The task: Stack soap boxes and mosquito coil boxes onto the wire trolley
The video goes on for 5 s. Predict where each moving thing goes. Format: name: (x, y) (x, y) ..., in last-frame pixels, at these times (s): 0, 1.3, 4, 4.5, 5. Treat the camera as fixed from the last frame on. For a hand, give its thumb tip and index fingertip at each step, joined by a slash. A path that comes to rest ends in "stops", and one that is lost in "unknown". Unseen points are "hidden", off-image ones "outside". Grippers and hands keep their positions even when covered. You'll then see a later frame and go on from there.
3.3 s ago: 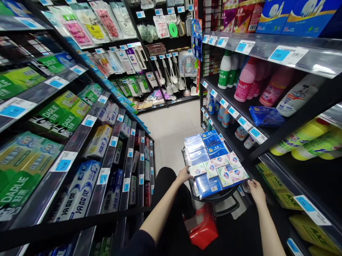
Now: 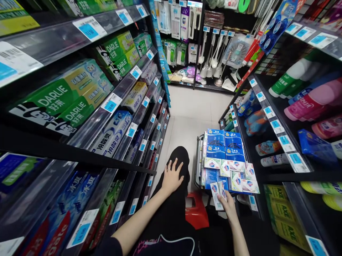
white and green soap box: hidden hidden (195, 193) (205, 181) (209, 178)
left hand: (182, 177)/(184, 164) (216, 188)/(216, 175) (192, 201)/(190, 190) (205, 177)/(201, 173) (208, 176)/(207, 173)

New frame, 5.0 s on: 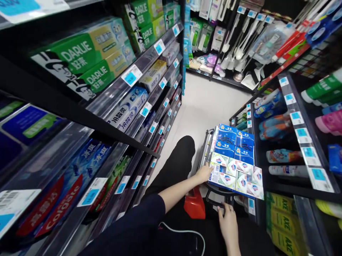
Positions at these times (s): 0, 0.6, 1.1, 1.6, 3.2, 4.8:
left hand: (214, 170)/(211, 167) (213, 167)/(209, 165) (213, 167)/(208, 168) (212, 161)/(212, 158) unknown
right hand: (220, 206)/(220, 203) (228, 207)/(228, 204) (268, 190)/(265, 191) unknown

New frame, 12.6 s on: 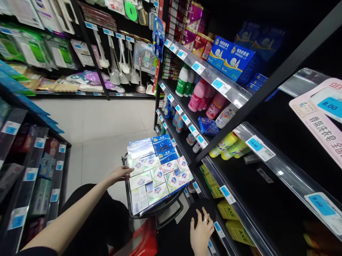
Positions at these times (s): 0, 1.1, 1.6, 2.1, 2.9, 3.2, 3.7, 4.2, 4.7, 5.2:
white and green soap box: hidden hidden hidden outside outside outside (146, 155) (139, 154) (136, 157) (135, 158)
left hand: (138, 163)/(130, 171) outside outside outside/(148, 239) outside/(129, 244) outside/(114, 224) (126, 178)/(126, 178) (132, 179)/(132, 179) stops

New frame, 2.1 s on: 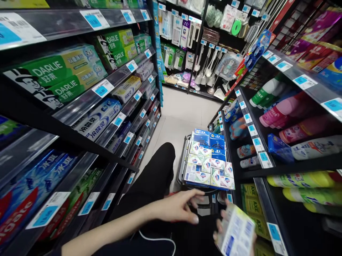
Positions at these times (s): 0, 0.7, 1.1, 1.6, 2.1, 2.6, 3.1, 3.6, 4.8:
white and green soap box: (236, 232) (191, 216) (195, 190) (205, 140) (200, 137) stops
left hand: (199, 221)/(206, 195) (185, 251)/(195, 187) (181, 210)/(188, 169) (189, 148)/(188, 149) (191, 151)/(189, 151) (191, 152)/(190, 152) (191, 152)/(189, 152) (192, 153)/(189, 153) (196, 150)/(191, 152)
right hand: (252, 226)/(229, 205) (200, 208)/(199, 192) (198, 191)/(200, 178) (209, 145)/(206, 138) (203, 142)/(201, 135) (203, 143)/(198, 136) (201, 144)/(198, 136) (208, 147)/(210, 137) outside/(341, 221)

